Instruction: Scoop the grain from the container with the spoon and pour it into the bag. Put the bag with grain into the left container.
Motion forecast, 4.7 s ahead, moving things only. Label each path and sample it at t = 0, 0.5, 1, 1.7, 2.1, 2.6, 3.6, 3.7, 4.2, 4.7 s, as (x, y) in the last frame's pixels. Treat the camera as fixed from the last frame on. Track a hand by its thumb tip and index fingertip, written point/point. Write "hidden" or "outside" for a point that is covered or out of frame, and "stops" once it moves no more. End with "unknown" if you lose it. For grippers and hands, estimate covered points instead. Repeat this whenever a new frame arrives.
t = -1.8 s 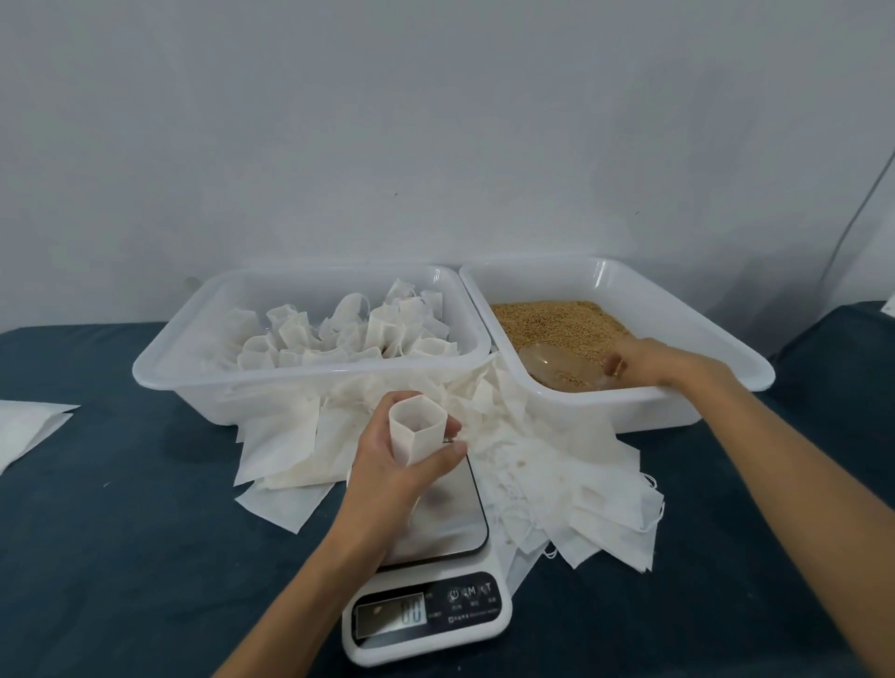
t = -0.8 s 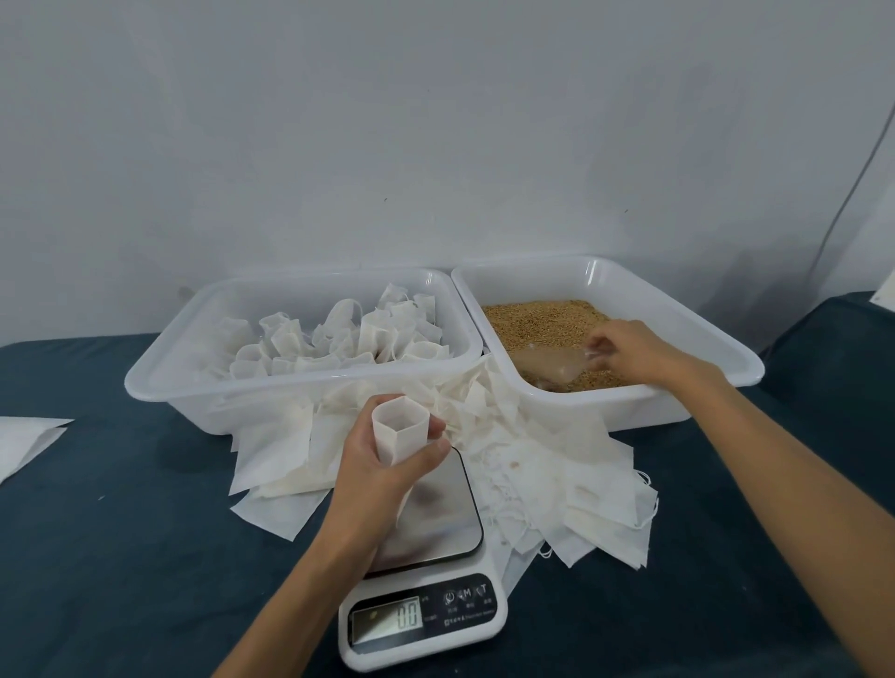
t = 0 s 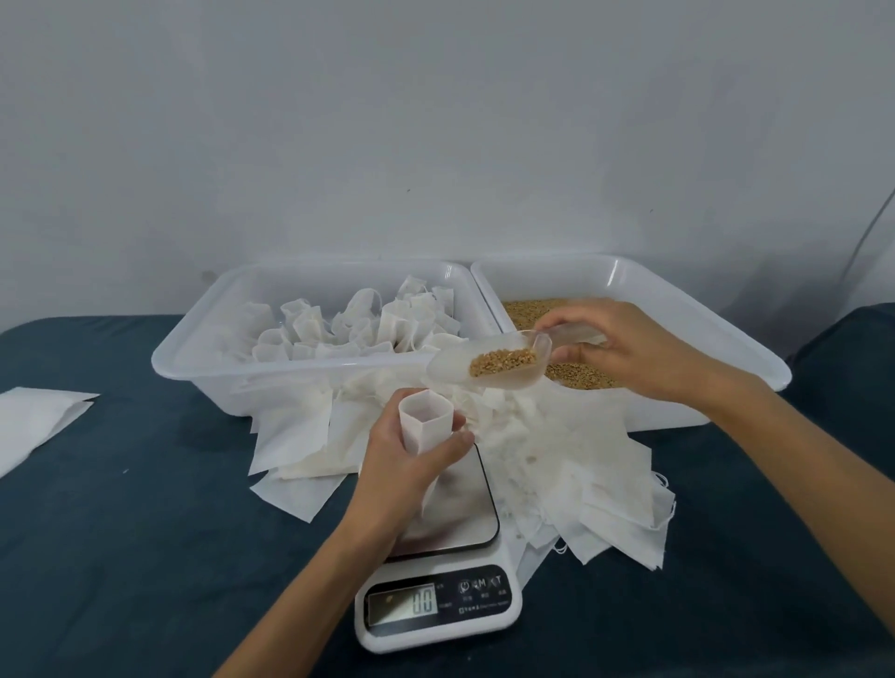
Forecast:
clear plastic scoop: (506, 359) (501, 357) (491, 357) (490, 357) (482, 352) (509, 326) (569, 367) stops
white drawstring bag: (427, 428) (434, 430) (434, 434) (435, 439) (436, 437) (433, 437) (432, 438) (430, 439) (401, 356) (361, 315)
left hand: (469, 440)/(445, 416) (476, 443)/(448, 405) (477, 445)/(448, 403) (476, 447)/(449, 412) (475, 444)/(445, 409) (474, 445)/(445, 407) (465, 435)/(448, 406) (452, 424)/(450, 406) (406, 321)/(426, 319) (342, 311)/(337, 317)
right hand: (546, 352)/(533, 338) (550, 332)/(524, 308) (552, 328)/(520, 303) (548, 322)/(518, 302) (537, 307)/(499, 301) (566, 315)/(553, 288) (558, 328)/(560, 338) (503, 358)/(507, 371) (468, 405)/(467, 411) (467, 405)/(466, 414)

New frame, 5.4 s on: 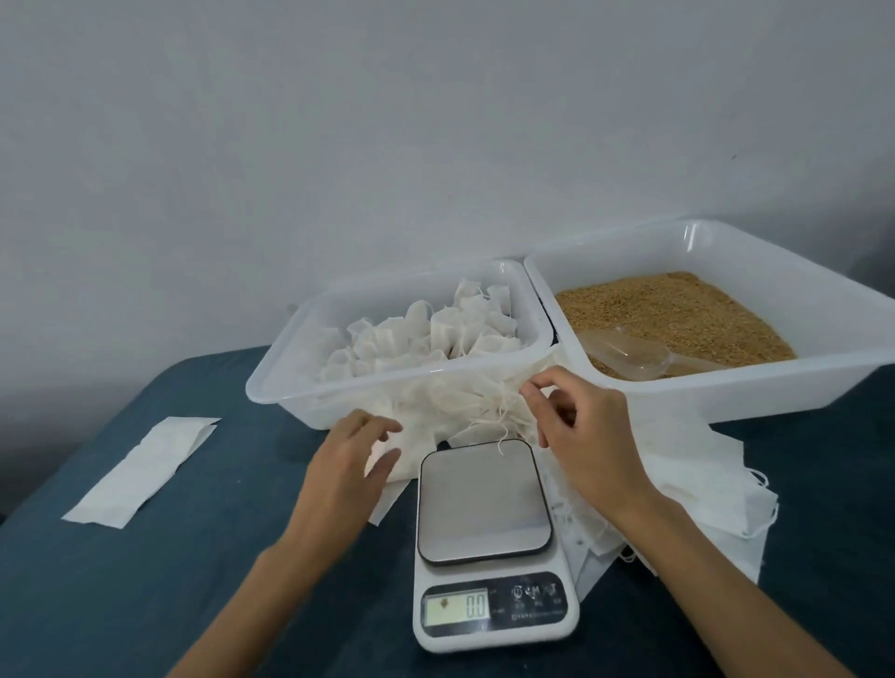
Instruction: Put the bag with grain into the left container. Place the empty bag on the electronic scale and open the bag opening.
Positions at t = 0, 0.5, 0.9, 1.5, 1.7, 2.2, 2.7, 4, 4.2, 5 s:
white drawstring bag: (362, 439) (370, 436) (487, 399) (480, 426) (481, 423) (489, 407) (483, 414) (497, 410) (492, 414) (498, 455)
left hand: (390, 451)/(398, 432) (348, 439)/(357, 455) (484, 407)/(467, 427) (477, 441)/(461, 447) (477, 441)/(461, 447) (498, 433)/(477, 445) (476, 412)/(481, 414) (441, 405)/(450, 386) (446, 415)/(455, 389) (505, 481)/(516, 411)
right hand: (524, 386)/(523, 399) (515, 395)/(515, 410) (506, 393)/(505, 375) (490, 412)/(498, 419) (493, 408)/(510, 416) (504, 399)/(508, 412) (508, 395)/(499, 410) (514, 403)/(514, 427) (512, 400)/(523, 432) (542, 384)/(500, 425)

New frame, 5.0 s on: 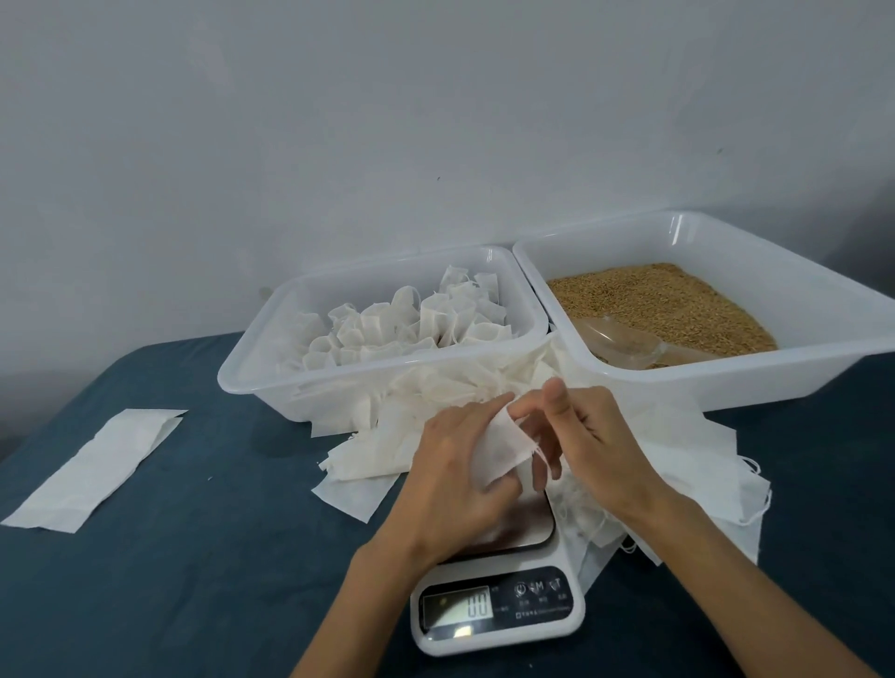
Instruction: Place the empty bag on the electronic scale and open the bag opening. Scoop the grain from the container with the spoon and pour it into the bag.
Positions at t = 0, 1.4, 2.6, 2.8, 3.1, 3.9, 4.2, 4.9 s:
clear plastic scoop: (632, 345) (666, 287) (645, 299) (647, 291) (593, 298) (553, 355) (546, 361) (550, 370)
white drawstring bag: (501, 446) (463, 424) (456, 421) (458, 421) (460, 422) (475, 430) (481, 439) (481, 451)
left hand: (507, 473)/(517, 400) (510, 429)/(494, 399) (505, 426)/(488, 392) (511, 429)/(489, 397) (508, 429)/(490, 399) (521, 440)/(497, 401) (523, 447)/(499, 405) (527, 447)/(504, 404)
right hand: (555, 371)/(504, 415) (690, 298)/(705, 299) (688, 299)/(688, 296) (683, 300)/(685, 291) (645, 311)/(630, 302) (613, 331)/(581, 318) (617, 328)/(583, 311) (629, 328)/(588, 314)

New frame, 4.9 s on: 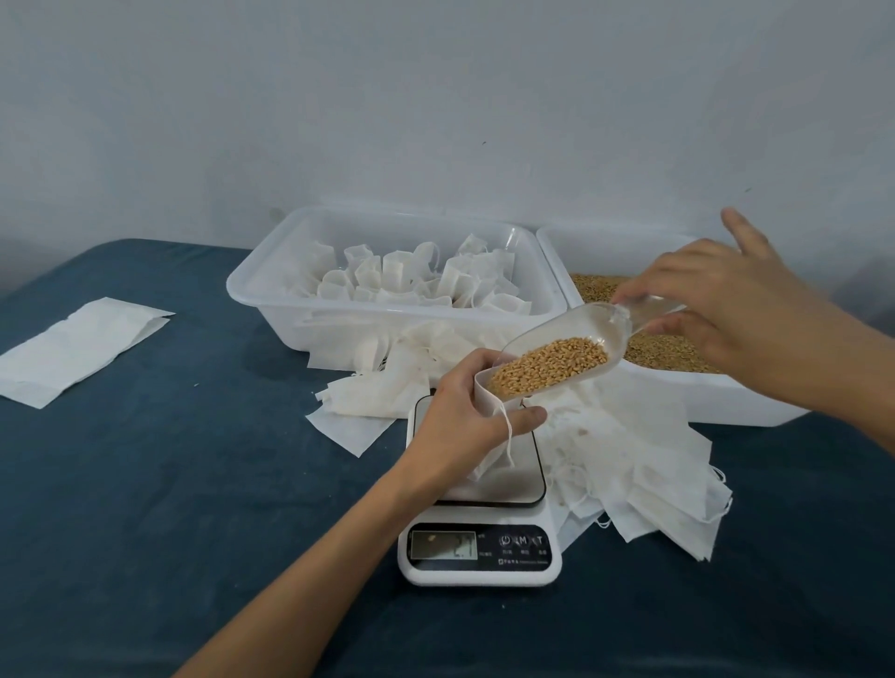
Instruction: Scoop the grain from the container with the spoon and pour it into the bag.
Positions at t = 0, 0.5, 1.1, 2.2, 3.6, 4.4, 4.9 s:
left hand: (542, 414)/(523, 371) (542, 415)/(523, 367) (544, 415)/(526, 358) (546, 414)/(528, 355) (545, 414)/(522, 349) stops
right hand: (660, 325)/(625, 304) (656, 328)/(625, 306) (655, 327)/(622, 306) (651, 324)/(617, 303) (650, 321)/(620, 302) (649, 322)/(619, 300) (636, 352)/(616, 334)

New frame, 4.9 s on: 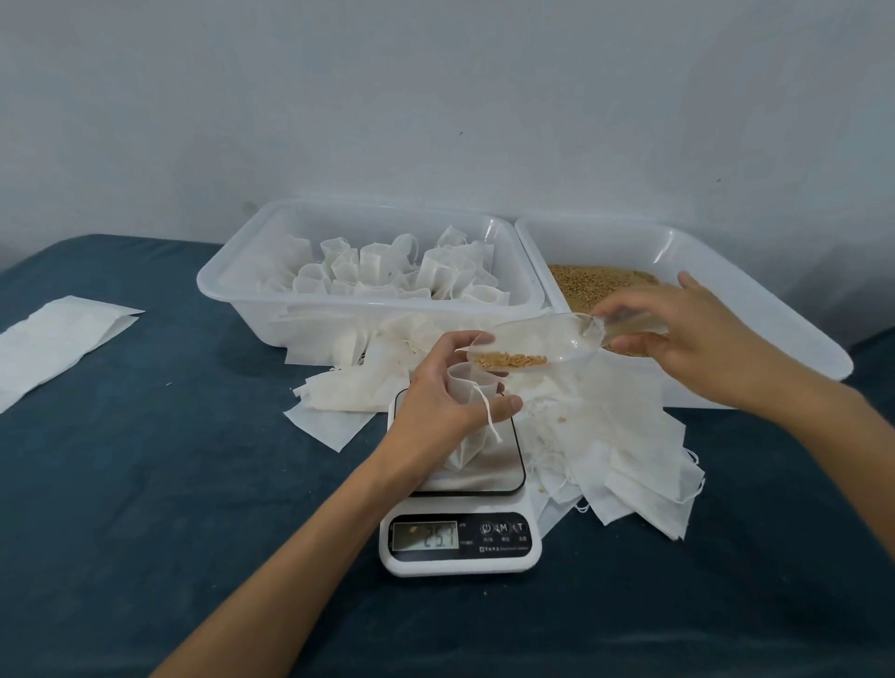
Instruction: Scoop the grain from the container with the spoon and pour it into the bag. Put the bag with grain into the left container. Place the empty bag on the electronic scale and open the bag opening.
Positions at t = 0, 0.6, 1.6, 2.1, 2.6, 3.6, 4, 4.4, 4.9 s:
clear plastic scoop: (545, 343) (623, 333) stops
white drawstring bag: (473, 407) (473, 405) (471, 240) (497, 269) hidden hidden hidden hidden hidden
white drawstring bag: hidden hidden hidden hidden hidden (379, 388) (351, 381) (477, 351) (497, 339)
left hand: (523, 404)/(494, 340) (515, 398)/(496, 342) (462, 218)/(486, 201) (507, 256)/(509, 247) (450, 318)/(457, 317) (367, 402)/(389, 369) (318, 357)/(339, 348) (454, 354)/(465, 331) (489, 363)/(490, 366)
right hand: (611, 340)/(592, 322) (659, 343)/(657, 346) (517, 348)/(507, 349) (516, 348)/(506, 349) (542, 335)/(531, 340) (527, 343)/(519, 348) (526, 343)/(516, 347) (487, 371)/(482, 335) (517, 352)/(521, 336)

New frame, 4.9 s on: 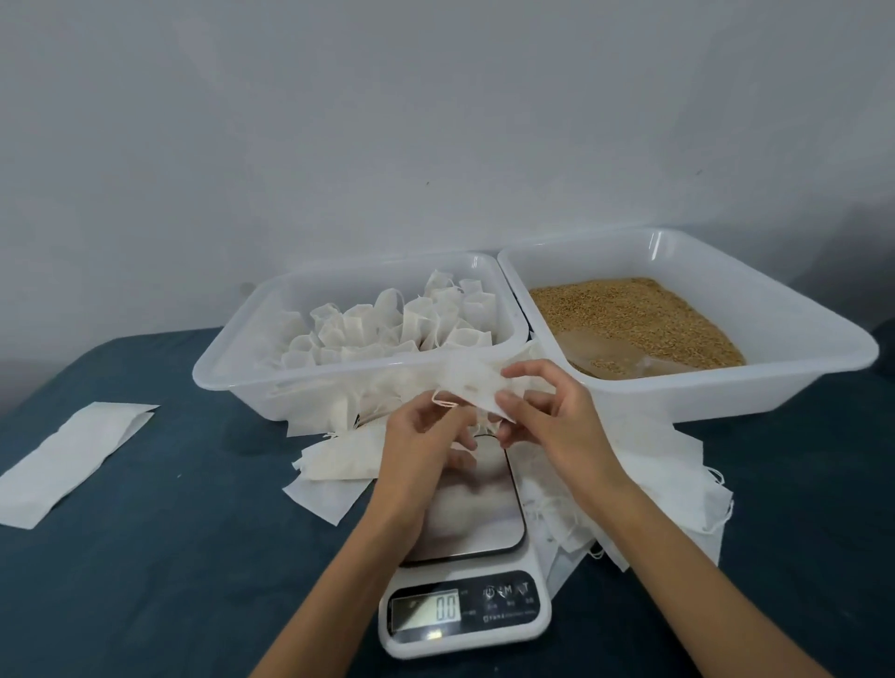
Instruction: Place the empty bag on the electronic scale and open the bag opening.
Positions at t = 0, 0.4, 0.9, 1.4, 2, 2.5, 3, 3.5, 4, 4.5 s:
white drawstring bag: (477, 386) (468, 404) (468, 402) (470, 402) (480, 399) (481, 386) (481, 385) (483, 390) (484, 396) (485, 432)
left hand: (472, 411)/(473, 414) (465, 409)/(464, 422) (467, 393)/(469, 426) (477, 406)/(476, 439) (472, 411)/(477, 394) (465, 409)/(466, 378) (450, 400)/(450, 371) (445, 398)/(447, 372) (435, 396)/(446, 377) (508, 454)/(497, 374)
right hand: (499, 395)/(502, 378) (481, 398)/(483, 413) (467, 415)/(469, 405) (502, 413)/(487, 416) (503, 375)/(503, 394) (506, 377)/(506, 377) (506, 382)/(520, 413) (508, 383)/(523, 423) (511, 376)/(536, 423) (484, 387)/(515, 430)

